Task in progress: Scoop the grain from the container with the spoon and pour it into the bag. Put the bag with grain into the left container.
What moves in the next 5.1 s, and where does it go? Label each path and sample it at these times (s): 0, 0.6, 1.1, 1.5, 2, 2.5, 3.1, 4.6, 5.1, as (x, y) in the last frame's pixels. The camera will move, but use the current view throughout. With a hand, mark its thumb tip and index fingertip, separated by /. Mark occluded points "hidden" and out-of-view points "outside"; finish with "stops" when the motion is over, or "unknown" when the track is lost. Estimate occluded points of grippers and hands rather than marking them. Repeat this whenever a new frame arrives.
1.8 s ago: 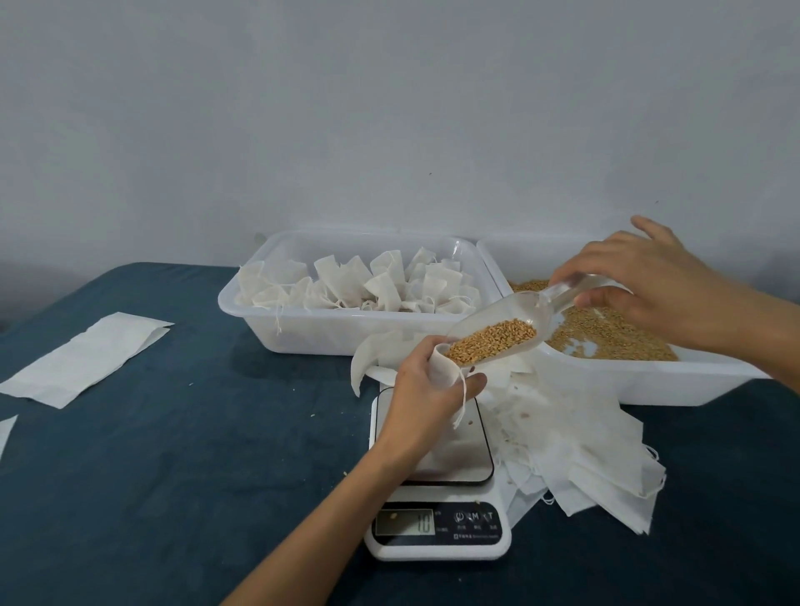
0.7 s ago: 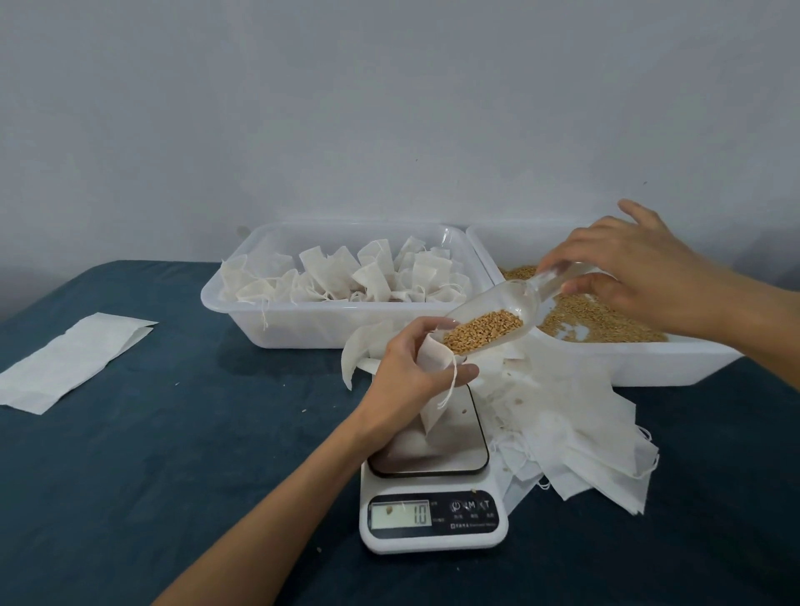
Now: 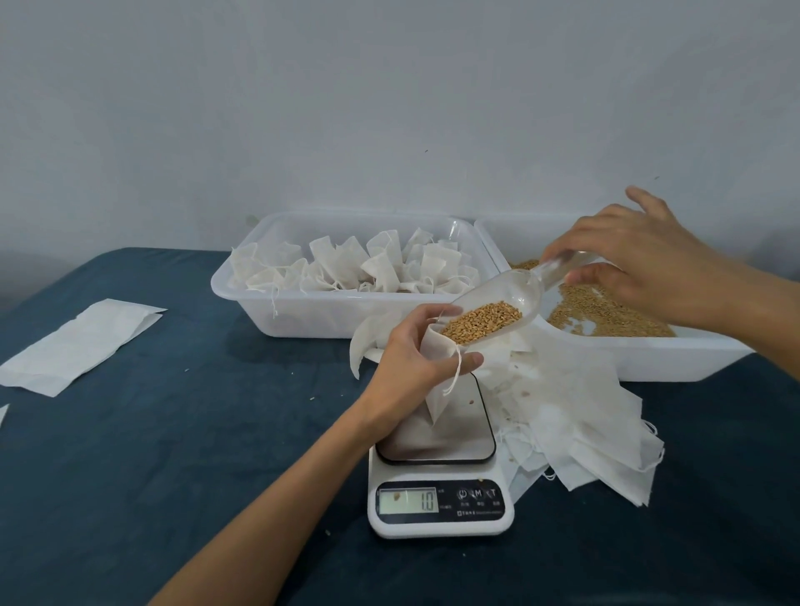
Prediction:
clear plastic scoop: (508, 300) (506, 301) (504, 301) (503, 302) (502, 302) (503, 300) (501, 300) (573, 310) (590, 306)
white drawstring bag: (440, 372) (440, 374) (439, 374) (439, 375) (437, 376) (438, 375) (437, 377) (435, 375) (409, 247)
left hand: (481, 356)/(464, 310) (480, 357)/(464, 312) (479, 355)/(463, 309) (479, 356)/(462, 310) (477, 355)/(461, 310) (478, 354)/(461, 309) (476, 355)/(460, 310) (440, 332)/(458, 331) (398, 211)/(416, 210)
right hand: (570, 273)/(549, 255) (569, 274)/(549, 255) (569, 271)/(548, 252) (569, 270)/(549, 252) (565, 273)/(544, 252) (565, 272)/(544, 251) (564, 270)/(544, 251) (615, 324)/(619, 318) (505, 264)/(507, 290)

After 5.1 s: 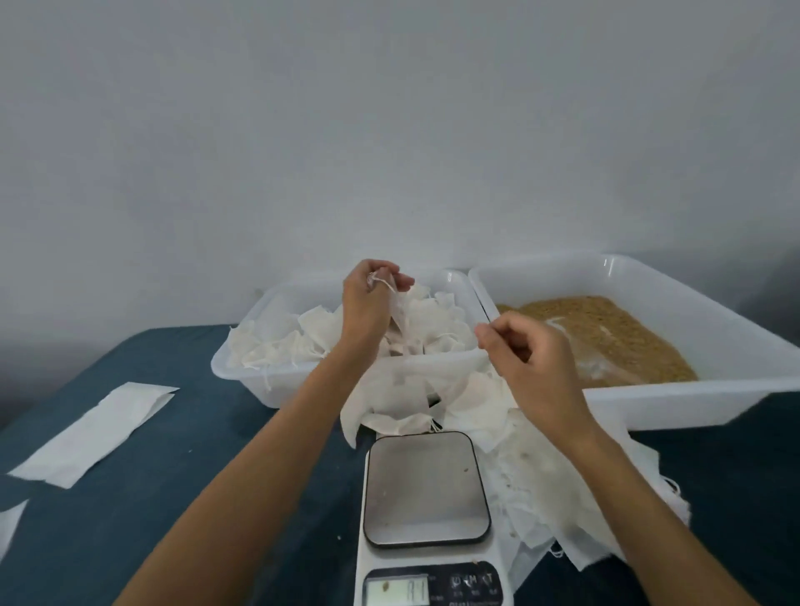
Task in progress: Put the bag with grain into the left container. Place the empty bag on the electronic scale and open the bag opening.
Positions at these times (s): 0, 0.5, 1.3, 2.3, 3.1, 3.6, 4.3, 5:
white drawstring bag: (382, 396) (382, 396) (389, 367) (424, 389) (422, 393) (421, 377) (427, 378) (451, 424)
left hand: (378, 279)/(395, 276) (389, 314)/(399, 296) (371, 372)/(378, 395) (434, 400)/(430, 402) (406, 390)/(381, 363) (388, 396)/(407, 385) (390, 388)/(399, 369) (462, 442)/(452, 381)
right hand: (478, 327)/(484, 352) (494, 327)/(497, 355) (446, 367)/(439, 351) (427, 394)/(433, 389) (441, 373)/(436, 385) (448, 365)/(443, 381) (442, 371)/(464, 411) (436, 383)/(465, 421)

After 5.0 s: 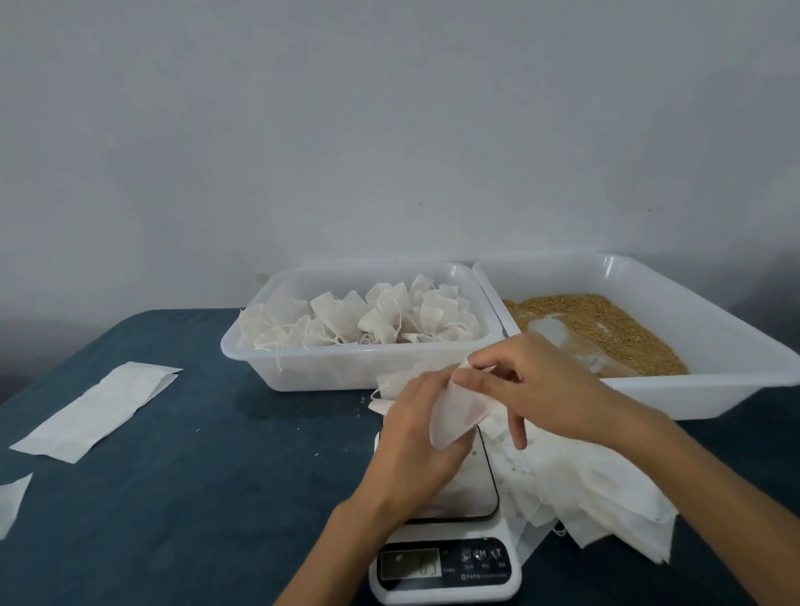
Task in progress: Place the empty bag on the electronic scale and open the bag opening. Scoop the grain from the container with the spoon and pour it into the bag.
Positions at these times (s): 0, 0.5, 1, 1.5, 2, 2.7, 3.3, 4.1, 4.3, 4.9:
clear plastic scoop: (572, 346) (573, 346) (573, 345) (644, 331) (554, 345) (529, 333) (543, 336) (526, 325) (527, 311) (531, 318)
white drawstring bag: (455, 411) (450, 424) (432, 407) (431, 408) (430, 409) (430, 408) (427, 407) (424, 405) (427, 406) (434, 412)
left hand: (473, 424)/(466, 366) (476, 425)/(480, 399) (472, 408)/(453, 393) (472, 407)/(455, 395) (470, 410)/(455, 398) (468, 407)/(454, 397) (468, 407)/(454, 399) (463, 405)/(449, 397) (462, 409)/(451, 398) (477, 412)/(460, 400)
right hand: (455, 365)/(482, 403) (419, 356)/(449, 414) (596, 376)/(606, 361) (668, 361)/(670, 345) (579, 371)/(582, 365) (542, 367)/(548, 358) (559, 341)/(555, 343) (541, 332)/(535, 338) (539, 313)/(551, 324) (573, 329)/(559, 321)

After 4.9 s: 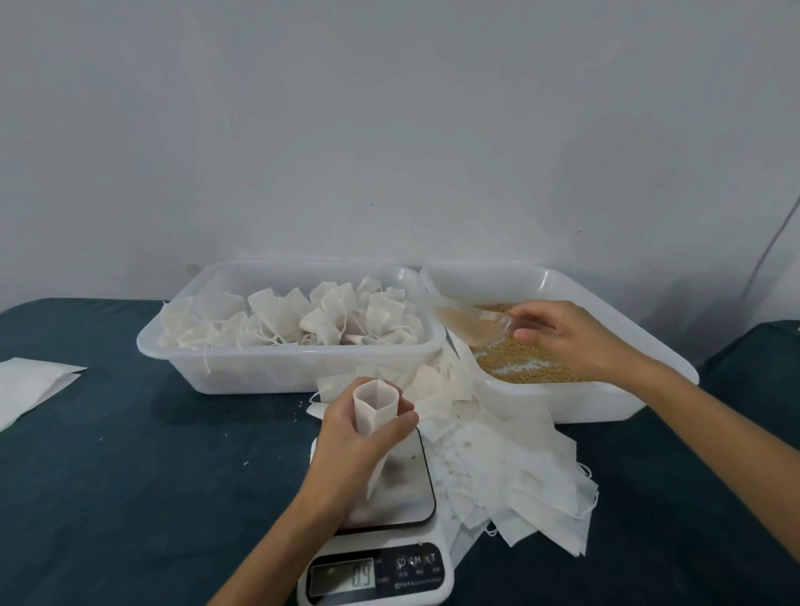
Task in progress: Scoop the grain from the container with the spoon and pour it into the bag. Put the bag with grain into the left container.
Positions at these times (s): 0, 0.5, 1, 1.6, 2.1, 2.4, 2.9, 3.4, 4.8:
clear plastic scoop: (474, 324) (441, 365) (431, 360) (425, 366) (427, 371) (426, 371) (426, 368) (424, 370) (490, 353)
white drawstring bag: (375, 416) (382, 420) (384, 421) (385, 425) (386, 428) (386, 430) (385, 434) (385, 442) (384, 448)
left hand: (418, 416)/(401, 404) (420, 421)/(405, 410) (419, 422)/(405, 399) (419, 422)/(401, 397) (419, 424)/(399, 393) (420, 424)/(400, 390) (424, 432)/(402, 383) (419, 434)/(400, 387) (395, 412)/(403, 399)
right hand: (510, 336)/(498, 328) (494, 349)/(478, 335) (499, 334)/(476, 319) (502, 331)/(477, 315) (504, 337)/(478, 320) (503, 337)/(479, 320) (502, 329)/(476, 314) (499, 328)/(473, 311) (518, 373)/(531, 368)

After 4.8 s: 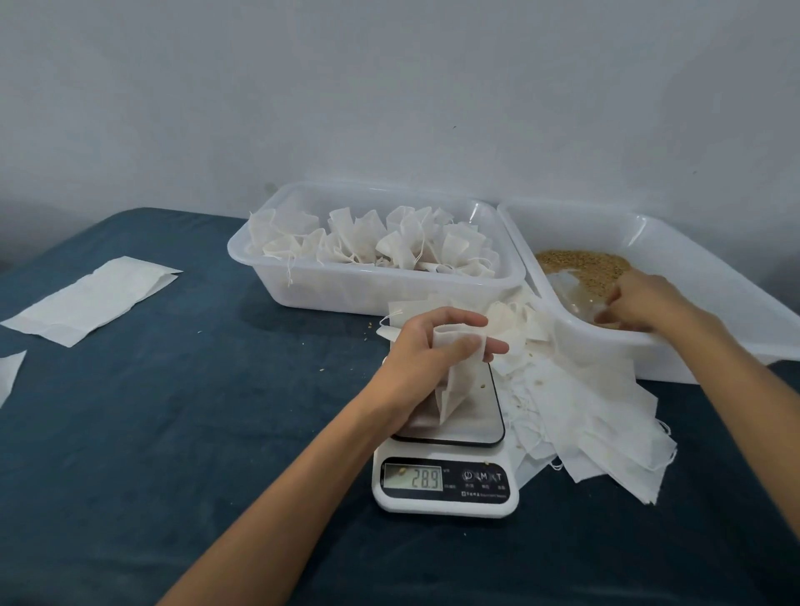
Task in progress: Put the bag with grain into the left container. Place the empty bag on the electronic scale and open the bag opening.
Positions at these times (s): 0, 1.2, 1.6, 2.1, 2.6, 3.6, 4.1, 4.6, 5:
clear plastic scoop: (575, 295) (612, 294) stops
white drawstring bag: (458, 372) (440, 252) hidden hidden hidden hidden hidden hidden hidden
white drawstring bag: (408, 311) (408, 311) (408, 311) (431, 324) (426, 307) (444, 330) (455, 333) (452, 325) (454, 326)
left hand: (473, 339)/(480, 328) (451, 235)/(447, 234) (453, 217)/(453, 217) (429, 321)/(424, 331) (421, 273)/(429, 283) (454, 295)/(449, 331) (450, 308)/(445, 333) (451, 300)/(448, 327) (455, 299)/(457, 328)
right hand: (598, 323)/(615, 319) (549, 258)/(544, 268) (549, 257)/(543, 264) (517, 269)/(514, 277) (452, 321)/(449, 294) (449, 311)/(461, 307) (464, 304)/(483, 312) (458, 303)/(456, 301) (465, 296)/(451, 321)

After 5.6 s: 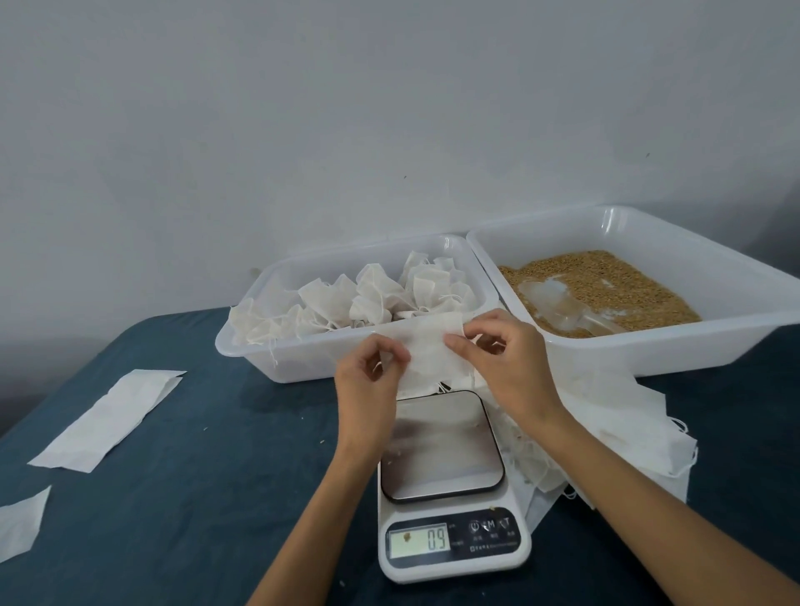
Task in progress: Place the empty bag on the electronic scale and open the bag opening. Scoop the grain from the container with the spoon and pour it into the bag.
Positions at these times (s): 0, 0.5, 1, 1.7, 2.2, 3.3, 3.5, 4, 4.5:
clear plastic scoop: (562, 307) (562, 307) (562, 307) (562, 307) (562, 307) (566, 306) (565, 306) (698, 288) (630, 271)
white drawstring bag: (428, 352) (427, 334) (428, 344) (423, 350) (414, 348) (427, 393) (428, 391) (420, 391) (413, 386)
left hand: (403, 358)/(406, 360) (406, 346)/(412, 333) (397, 345)/(403, 334) (390, 345)/(402, 332) (368, 341)/(376, 321) (468, 388)/(453, 366) (465, 391)/(454, 368) (461, 387)/(449, 366) (451, 387)/(442, 365)
right hand: (449, 337)/(456, 340) (446, 330)/(455, 355) (445, 330)/(456, 360) (443, 336)/(456, 370) (448, 336)/(443, 364) (591, 330)/(621, 324) (612, 331)/(627, 329) (724, 261)/(725, 255) (625, 267)/(638, 264)

